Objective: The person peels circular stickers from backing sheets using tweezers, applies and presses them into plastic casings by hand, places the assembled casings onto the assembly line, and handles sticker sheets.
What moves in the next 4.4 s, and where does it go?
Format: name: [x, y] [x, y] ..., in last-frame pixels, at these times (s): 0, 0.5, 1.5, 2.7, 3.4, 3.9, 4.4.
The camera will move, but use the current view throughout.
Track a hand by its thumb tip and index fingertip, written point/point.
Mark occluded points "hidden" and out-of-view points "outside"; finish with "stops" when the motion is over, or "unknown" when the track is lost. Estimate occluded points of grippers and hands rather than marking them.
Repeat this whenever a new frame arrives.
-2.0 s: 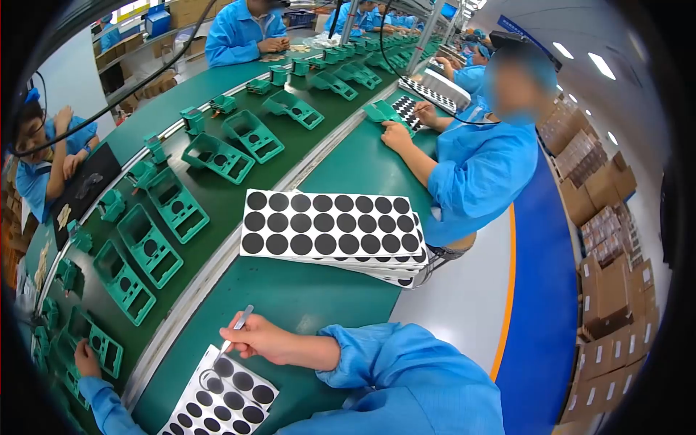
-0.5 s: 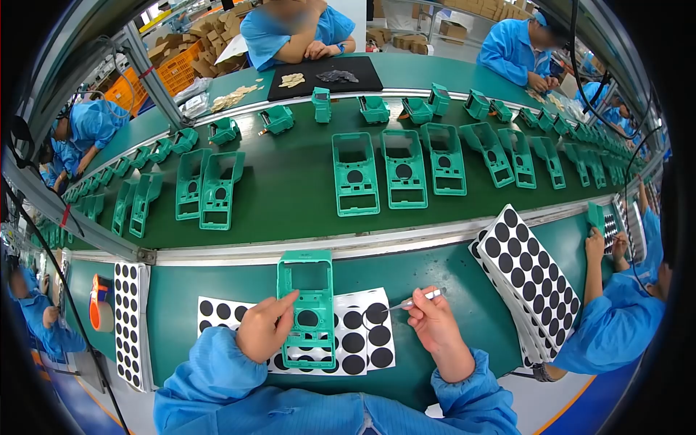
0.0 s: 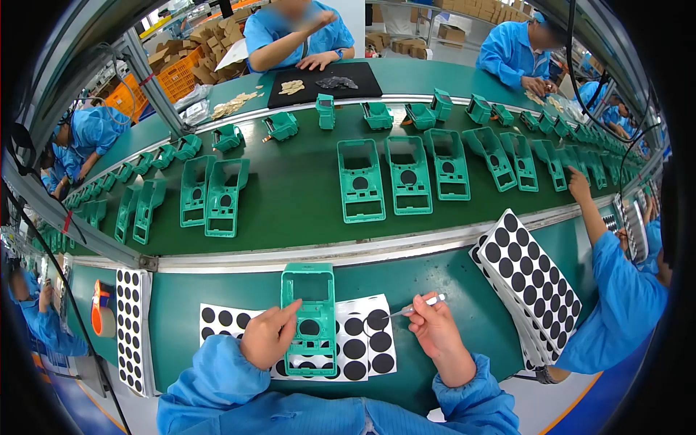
metal tweezers: [419, 306] [416, 306] [350, 336] [345, 334] stops
black ring sticker: [377, 320] [373, 320] [298, 322] stops
left hand: [292, 322]/[299, 304] [286, 320]/[292, 303] [292, 357]/[285, 336] unknown
right hand: [420, 296]/[423, 305] [417, 297]/[420, 304] [343, 331]/[357, 330] [340, 329]/[356, 326] stops

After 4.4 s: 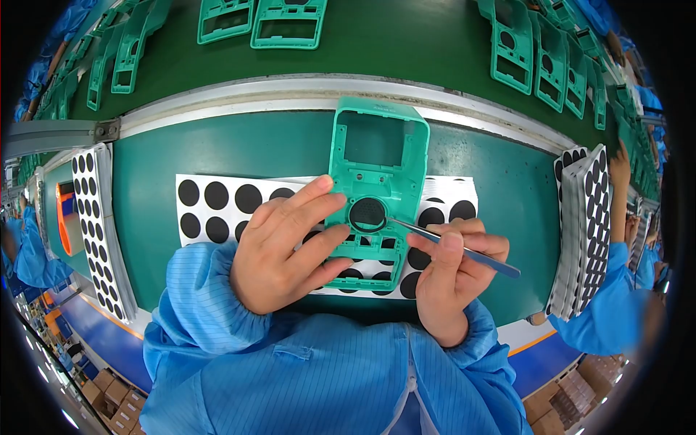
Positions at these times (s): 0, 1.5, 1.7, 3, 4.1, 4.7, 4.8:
metal tweezers: [455, 247] [444, 270] [436, 267] [562, 247] [494, 241] [457, 285] [456, 286]
green plastic casing: [372, 200] [371, 205] [370, 204] [490, 98] [516, 45] stops
black ring sticker: [367, 214] [365, 217] [365, 216] [489, 103] [515, 45] stops
black ring sticker: hidden hidden hidden [459, 239] [459, 239] [450, 271] [449, 272]
left hand: [335, 265]/[342, 235] [351, 264]/[376, 211] [348, 265]/[369, 221] [419, 143]/[442, 112] [404, 297]/[434, 266] [405, 295]/[431, 256] [404, 295]/[431, 255]
right hand: [448, 238]/[466, 235] [412, 251]/[439, 255] [404, 248]/[432, 251] [572, 244]/[566, 240] [480, 239]/[489, 236] [445, 288]/[466, 290] [438, 294]/[464, 298]

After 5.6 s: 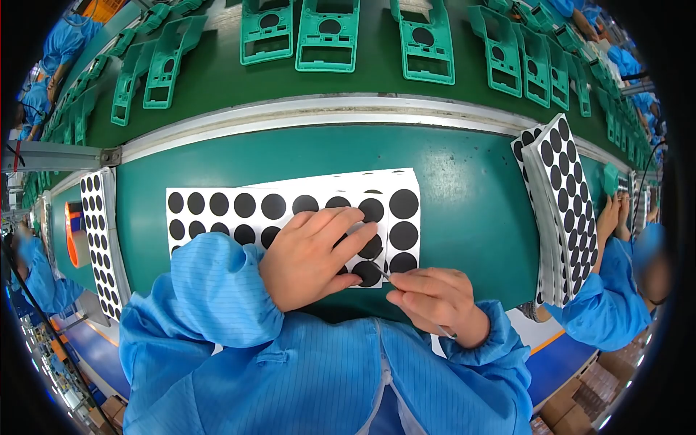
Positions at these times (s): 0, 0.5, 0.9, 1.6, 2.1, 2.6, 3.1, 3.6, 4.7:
metal tweezers: [413, 299] [497, 242] [446, 196] [405, 213] [355, 219] [350, 212] [347, 212] [346, 211] [353, 211]
green plastic casing: [268, 23] [268, 23] [282, 18] [289, 186] stops
black ring sticker: [370, 268] [431, 261] [368, 207] [303, 208] [258, 194] [258, 192] [256, 191] [255, 191] [262, 192]
left hand: [351, 282]/[370, 239] [335, 245]/[361, 189] [264, 20]/[269, 7] [258, 202]/[262, 168] [268, 244]/[261, 213] [265, 241]/[264, 217] [266, 242]/[262, 217] [266, 241]/[263, 216] [267, 241]/[266, 213]
right hand: [388, 296]/[409, 295] [517, 232]/[518, 235] [460, 185]/[456, 195] [414, 197]/[420, 205] [345, 209]/[368, 208] [345, 203]/[365, 198] [341, 200]/[363, 199] [339, 201]/[360, 200] [347, 200]/[370, 198]

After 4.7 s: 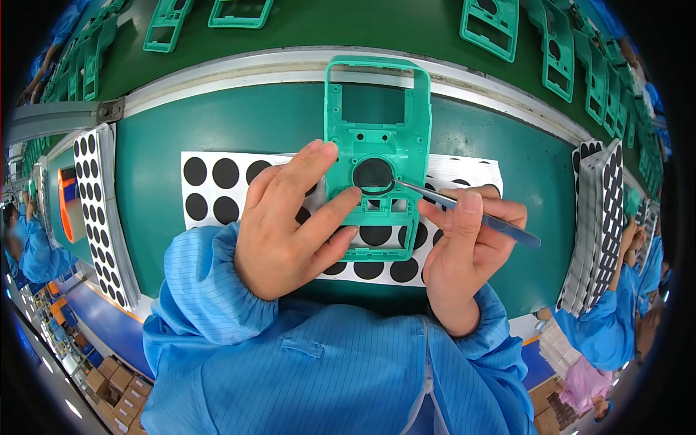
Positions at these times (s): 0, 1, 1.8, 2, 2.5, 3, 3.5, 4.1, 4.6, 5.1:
metal tweezers: [468, 212] [467, 213] [461, 220] [456, 224] [440, 247] [454, 247] [550, 193] [554, 193] [509, 256] [507, 255]
green plastic casing: [375, 163] [375, 164] [376, 163] [376, 163] [375, 161] [376, 159] [389, 167] outside outside outside
black ring sticker: [374, 176] [373, 177] [372, 176] [372, 176] [370, 174] [374, 174] [391, 179] outside outside outside
left hand: [337, 230]/[348, 196] [335, 232]/[360, 183] [365, 239]/[379, 177] [368, 234]/[379, 173] [368, 229]/[380, 169] [361, 231]/[390, 181] [356, 229]/[389, 191] outside [408, 299]/[449, 284] [406, 295]/[445, 279]
right hand: [469, 200]/[484, 199] [461, 199]/[475, 197] [439, 203]/[463, 203] [427, 208]/[457, 207] [401, 222]/[425, 224] [416, 217]/[436, 221] [562, 185]/[556, 188] [563, 184]/[553, 186] [500, 257]/[507, 251] [498, 253]/[504, 248]

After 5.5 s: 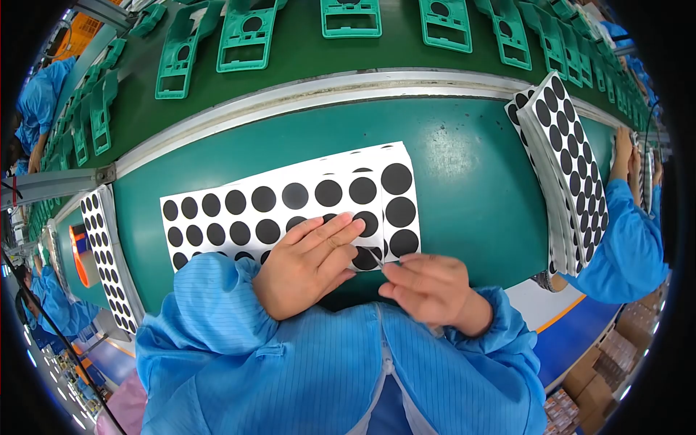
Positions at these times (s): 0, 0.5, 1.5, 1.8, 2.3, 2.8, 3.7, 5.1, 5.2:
metal tweezers: [408, 278] [428, 325] [418, 163] [400, 178] [341, 203] [336, 207] [335, 208] [326, 214] [327, 214]
green plastic casing: [182, 52] [182, 52] [171, 68] [264, 182] [276, 188] [280, 189] hidden [274, 189] [274, 189]
black ring sticker: [367, 257] [369, 291] [333, 179] [312, 191] [273, 200] stops
left hand: [342, 272]/[352, 258] [346, 274]/[363, 252] [141, 77]/[149, 61] [229, 203]/[231, 169] [263, 247]/[250, 217] [262, 248]/[254, 223] unknown
right hand: [381, 290]/[404, 290] [399, 330]/[422, 323] [427, 145]/[424, 157] [412, 159]/[416, 169] [334, 196]/[356, 190] [328, 199]/[350, 193] [323, 201]/[345, 195] [305, 211]/[328, 201] [306, 211]/[328, 201]

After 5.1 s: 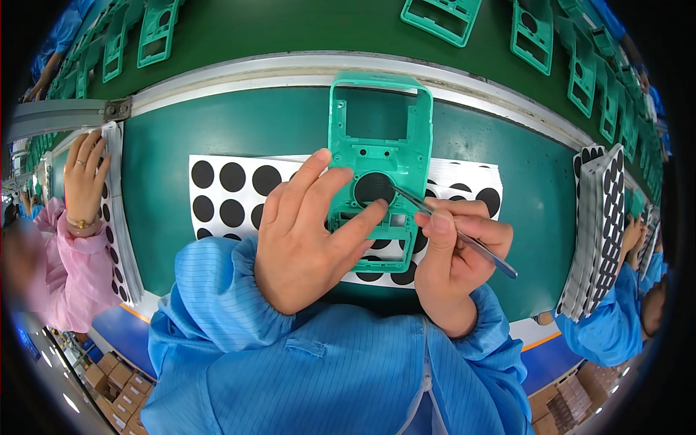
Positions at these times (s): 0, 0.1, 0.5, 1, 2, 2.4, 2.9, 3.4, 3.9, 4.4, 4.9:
metal tweezers: [457, 232] [457, 232] [446, 251] [451, 242] [528, 242] [567, 227] [573, 250] [502, 245] [501, 264] [557, 229] [476, 245]
green plastic casing: [377, 177] [378, 178] [379, 177] [379, 178] [386, 181] outside stops
black ring sticker: [374, 190] [375, 191] [376, 192] [377, 192] [380, 193] outside outside stops
white sheet of black circular stickers: [321, 222] [321, 222] [321, 222] [321, 222] [321, 222] [321, 222] [337, 227] [87, 137] [92, 205] [70, 222] [70, 222]
white sheet of black circular stickers: [359, 219] [359, 219] [359, 219] [359, 219] [359, 219] [359, 219] [359, 219] [356, 212] [355, 215] [365, 232] [169, 157]
left hand: [354, 245]/[379, 211] [355, 246]/[379, 204] [355, 242]/[373, 188] [358, 241]/[385, 186] [338, 235]/[386, 206] outside [278, 251]/[285, 165] [59, 237]/[59, 233] [78, 243]/[77, 243] [92, 286]/[62, 260] [80, 304]/[77, 294]
right hand: [430, 221]/[463, 219] [429, 220]/[463, 219] [408, 231]/[439, 233] [416, 226]/[447, 229] [520, 231]/[539, 233] [576, 216]/[574, 218] [583, 228]/[567, 230] [458, 259]/[503, 233] [474, 263]/[502, 253] [536, 235]/[528, 210] [415, 271]/[402, 233]

